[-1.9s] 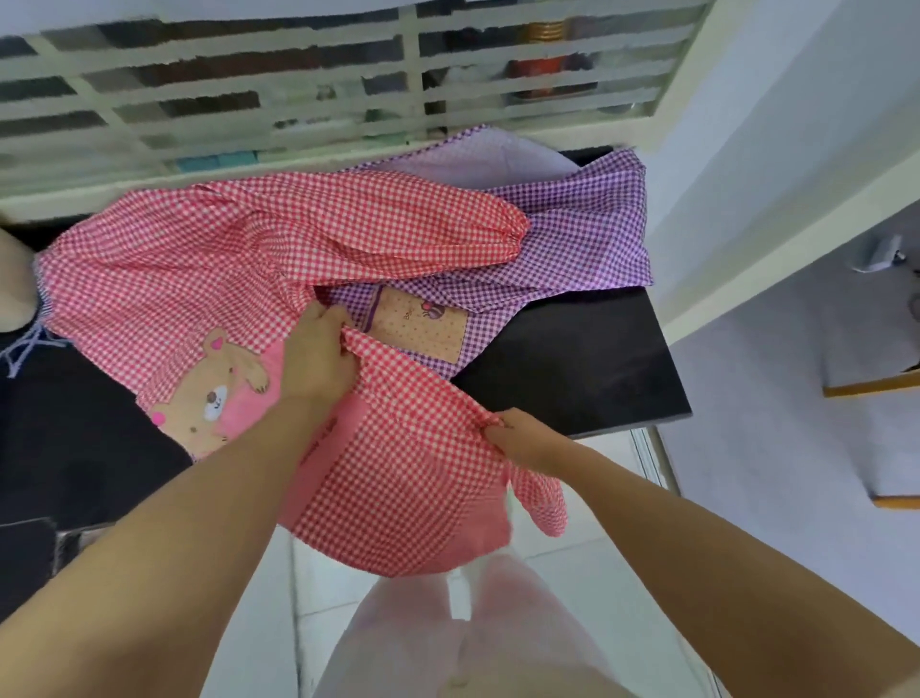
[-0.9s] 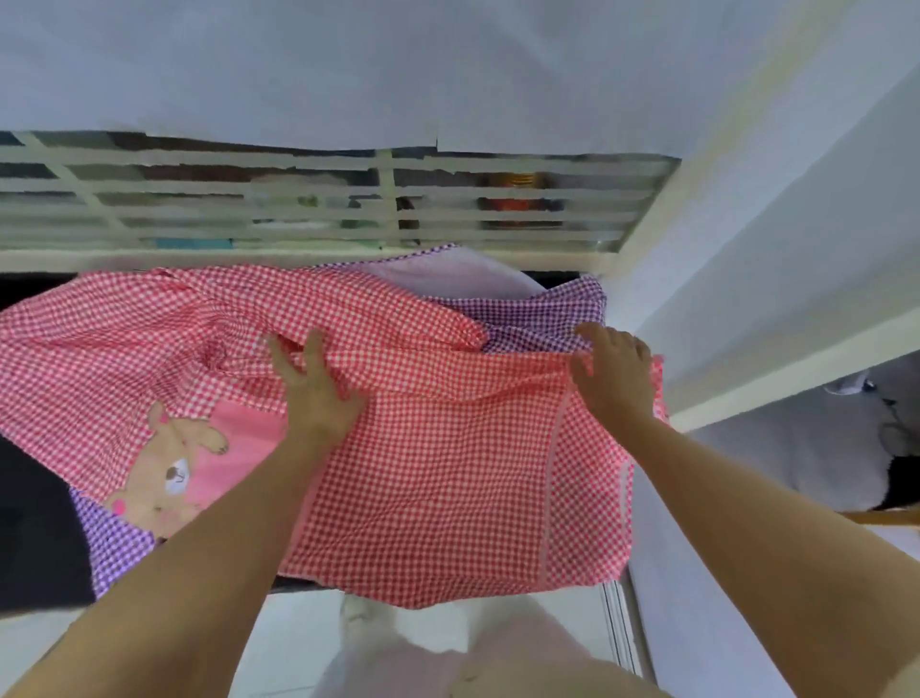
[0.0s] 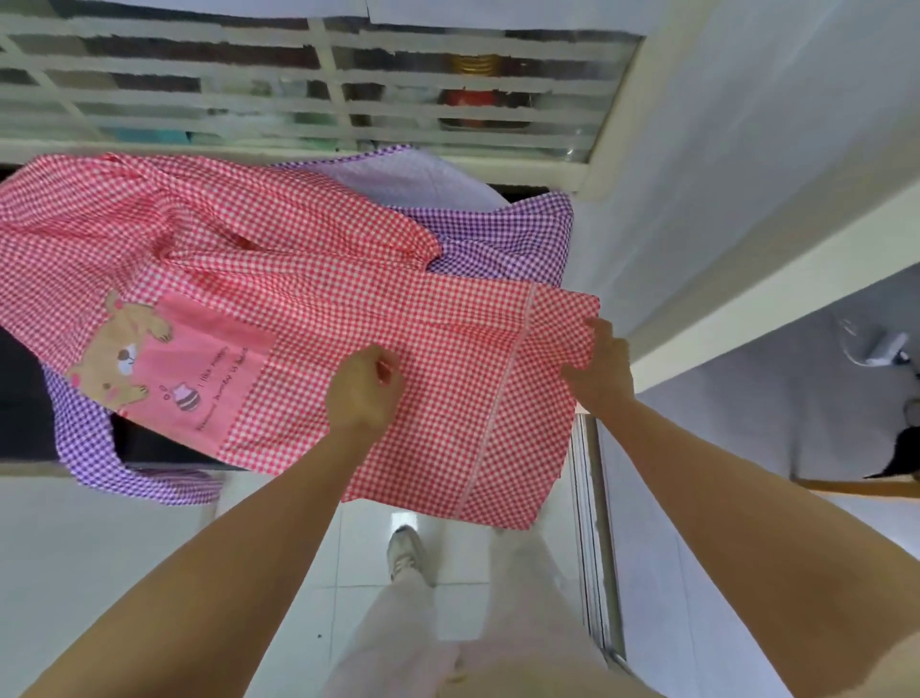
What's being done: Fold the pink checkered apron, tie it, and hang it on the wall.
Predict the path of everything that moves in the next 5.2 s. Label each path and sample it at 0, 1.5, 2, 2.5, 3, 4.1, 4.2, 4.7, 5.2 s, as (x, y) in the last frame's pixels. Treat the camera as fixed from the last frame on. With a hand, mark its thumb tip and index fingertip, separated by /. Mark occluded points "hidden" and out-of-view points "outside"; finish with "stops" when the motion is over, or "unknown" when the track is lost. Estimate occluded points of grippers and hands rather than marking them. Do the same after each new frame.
pink checkered apron with bear patch: (302, 324) (335, 320) (339, 325) (337, 403) (303, 422) (323, 378) (322, 373) (323, 369) (304, 371)
left hand: (397, 369)/(397, 365) (518, 356)/(506, 368) (513, 342)/(513, 378) (387, 456)/(391, 469) (335, 547)/(344, 564) (418, 494)/(426, 495) (422, 485)/(428, 493) (400, 479)/(407, 500) (386, 471)/(391, 485)
right hand: (556, 358)/(588, 325) (579, 335)/(587, 341) (546, 385)/(541, 379) (520, 447)/(538, 500) (522, 434)/(520, 402) (519, 419)/(525, 398) (519, 408)/(533, 410) (507, 380)/(532, 386) (502, 389)/(497, 383)

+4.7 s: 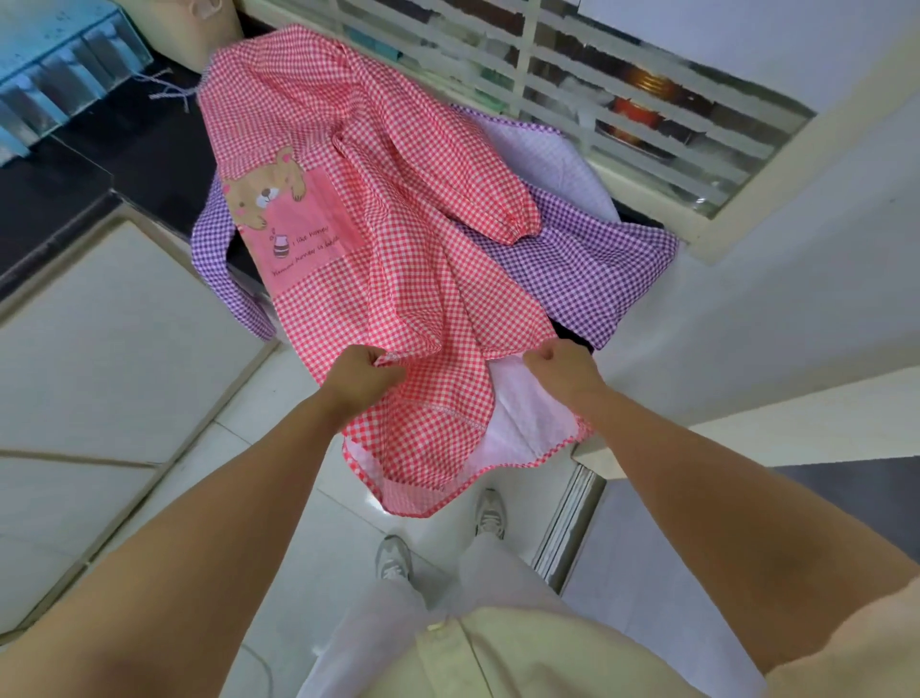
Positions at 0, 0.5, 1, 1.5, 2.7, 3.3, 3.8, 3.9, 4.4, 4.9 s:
pink checkered apron with bear patch: (391, 252) (377, 249) (386, 240) (390, 245) (411, 218) (394, 214) (377, 194) (372, 196) (376, 214) (392, 236)
left hand: (398, 371)/(393, 390) (391, 356)/(389, 373) (403, 356)/(399, 372) (405, 330)/(405, 356) (498, 311)/(496, 319) (422, 223)/(430, 224) (396, 196)/(375, 204) (388, 208)/(365, 213) (387, 268)/(384, 266) (440, 354)/(456, 327)
right hand: (529, 354)/(545, 367) (521, 360)/(520, 357) (515, 379)/(530, 388) (569, 341)/(566, 357) (506, 285)/(520, 263) (524, 310)/(527, 289) (519, 315)/(517, 326) (494, 333)/(491, 348) (447, 382)/(434, 386) (445, 385)/(504, 409)

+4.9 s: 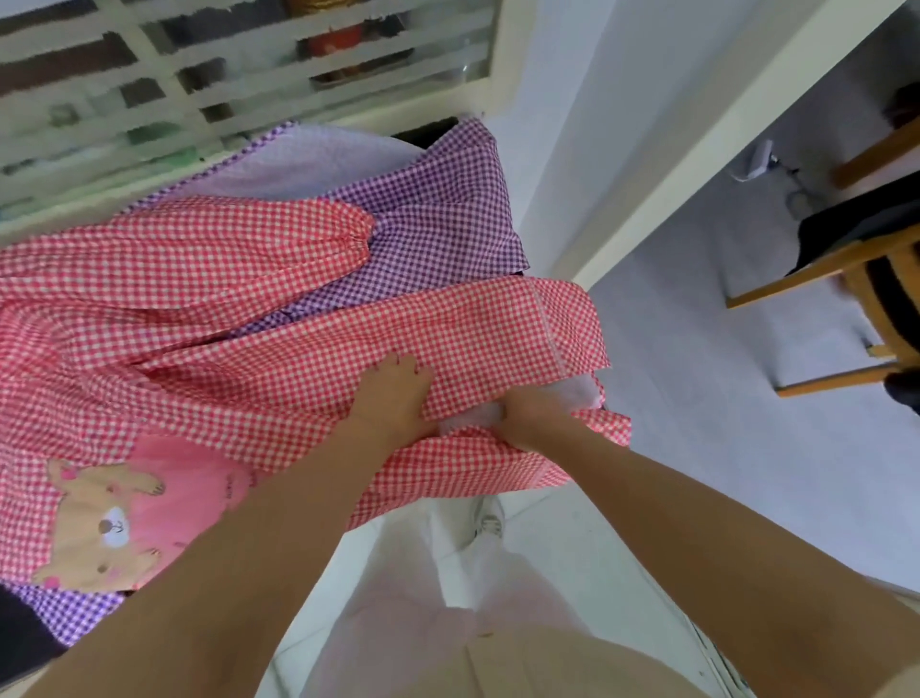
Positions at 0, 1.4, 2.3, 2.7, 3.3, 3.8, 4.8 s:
pink checkered apron with bear patch: (273, 389) (237, 349) (250, 363) (272, 366) (342, 364) (354, 347) (381, 361)
left hand: (442, 419)/(421, 384) (367, 271)/(351, 233) (391, 366)/(383, 391) (417, 372)/(390, 389) (433, 321)/(405, 265) (501, 293)/(503, 294) (510, 291)/(492, 270)
right hand: (477, 434)/(521, 389) (450, 310)/(450, 297) (455, 393)/(454, 362) (453, 428)/(451, 388) (508, 342)/(503, 329) (505, 372)/(495, 374) (582, 301)/(579, 302)

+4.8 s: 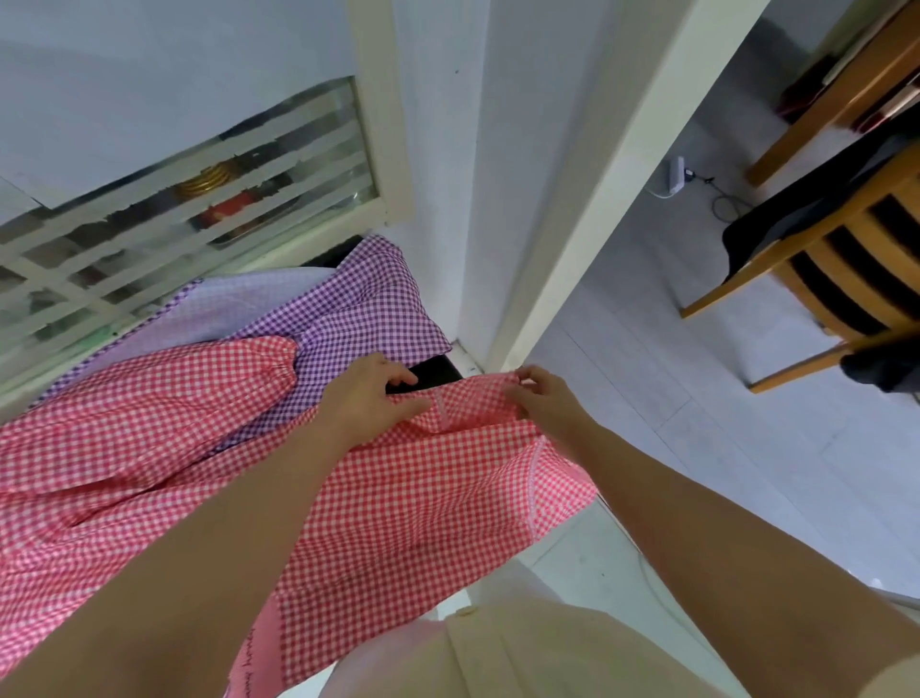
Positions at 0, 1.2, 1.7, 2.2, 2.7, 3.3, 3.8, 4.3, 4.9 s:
pink checkered apron with bear patch: (316, 496) (283, 498) (231, 517) (211, 521) (205, 538) (257, 539) (327, 550) (363, 517) (303, 564)
left hand: (431, 397)/(415, 374) (388, 436)/(376, 444) (276, 437)/(265, 417) (218, 464)/(177, 459) (250, 565)/(176, 663) (411, 601)/(414, 607) (557, 535)/(530, 540) (583, 543)/(563, 539) (502, 635)/(499, 578)
right hand: (505, 388)/(502, 390) (423, 409)/(441, 415) (433, 340)/(436, 336) (403, 355)/(401, 339) (393, 357)/(402, 366) (419, 409)/(416, 405) (527, 411)/(501, 400) (530, 386)/(511, 383) (422, 401)/(416, 430)

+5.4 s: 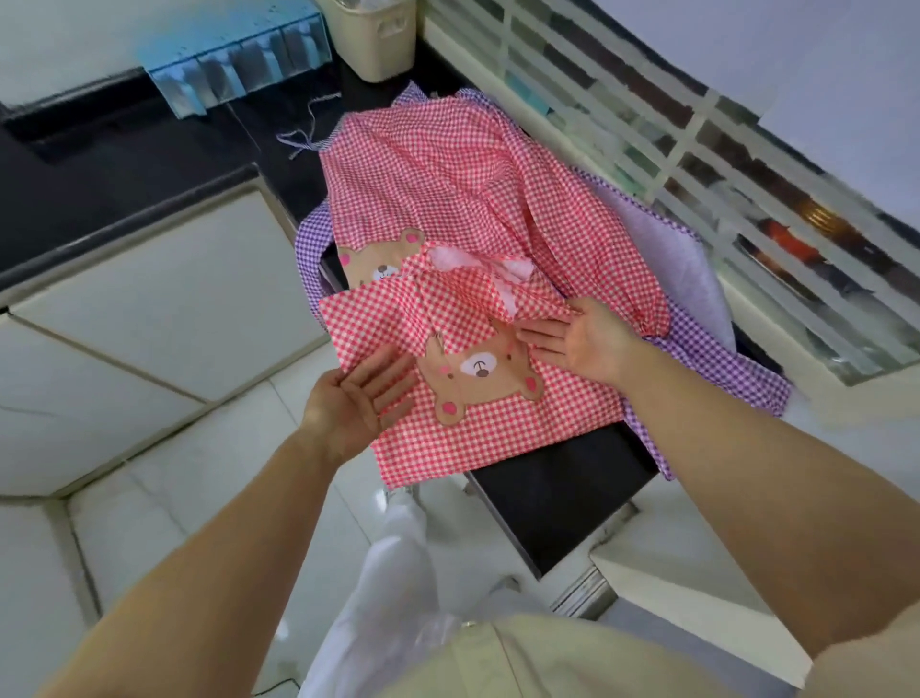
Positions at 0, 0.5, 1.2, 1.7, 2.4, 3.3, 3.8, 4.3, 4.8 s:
pink checkered apron with bear patch: (467, 288) (455, 267) (463, 271) (450, 243) (410, 190) (410, 163) (421, 191) (418, 181) (424, 186)
left hand: (347, 371)/(400, 359) (399, 297)/(386, 278) (377, 311)/(367, 303) (326, 216)/(325, 212) (304, 129)/(304, 136) (315, 115)/(314, 110) (320, 147)/(324, 148) (370, 199)/(371, 198) (397, 289)/(399, 274)
right hand: (567, 301)/(531, 314) (521, 284)/(543, 265) (527, 283)/(550, 273) (501, 169)/(510, 158) (447, 100)/(460, 98) (473, 111)/(472, 120) (454, 156)/(476, 172) (475, 205)/(508, 219) (491, 257)/(528, 274)

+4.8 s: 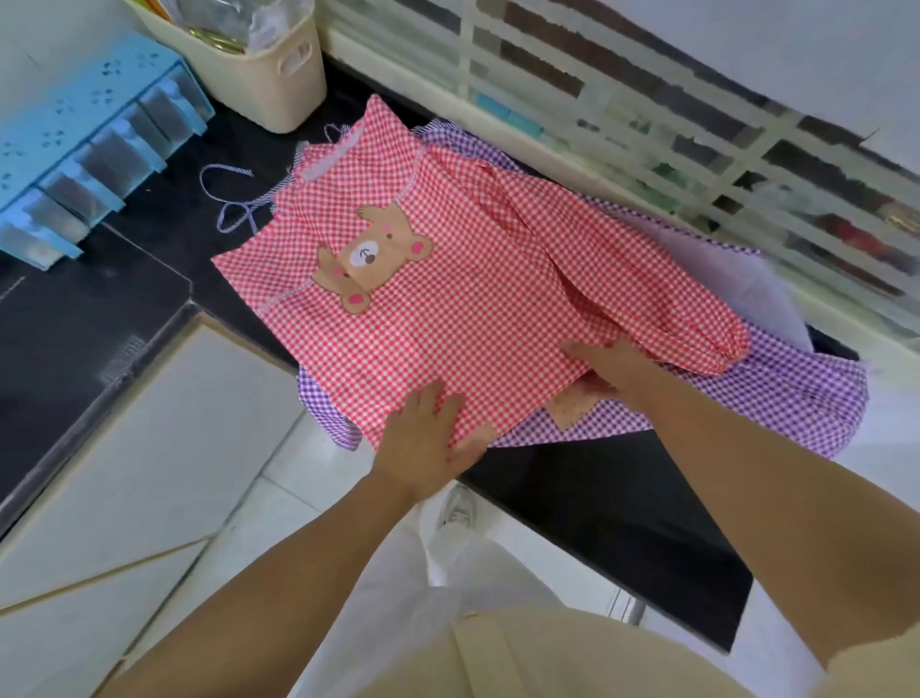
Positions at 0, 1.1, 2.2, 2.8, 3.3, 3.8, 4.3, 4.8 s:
pink checkered apron with bear patch: (446, 281) (509, 347) (512, 329) (475, 336) (511, 309) (520, 316) (511, 331) (483, 382)
left hand: (487, 436)/(456, 394) (514, 412)/(504, 363) (519, 365)/(532, 298) (488, 299)/(484, 302) (498, 308)/(518, 249) (518, 359)/(533, 265) (496, 351)/(479, 283) (462, 394)/(440, 367)
right hand: (559, 345)/(589, 337) (618, 413)/(624, 420) (756, 217)/(756, 202) (602, 369)/(602, 368) (718, 244)/(732, 233) (773, 247)/(771, 251) (673, 369)/(684, 396) (584, 495)/(609, 485)

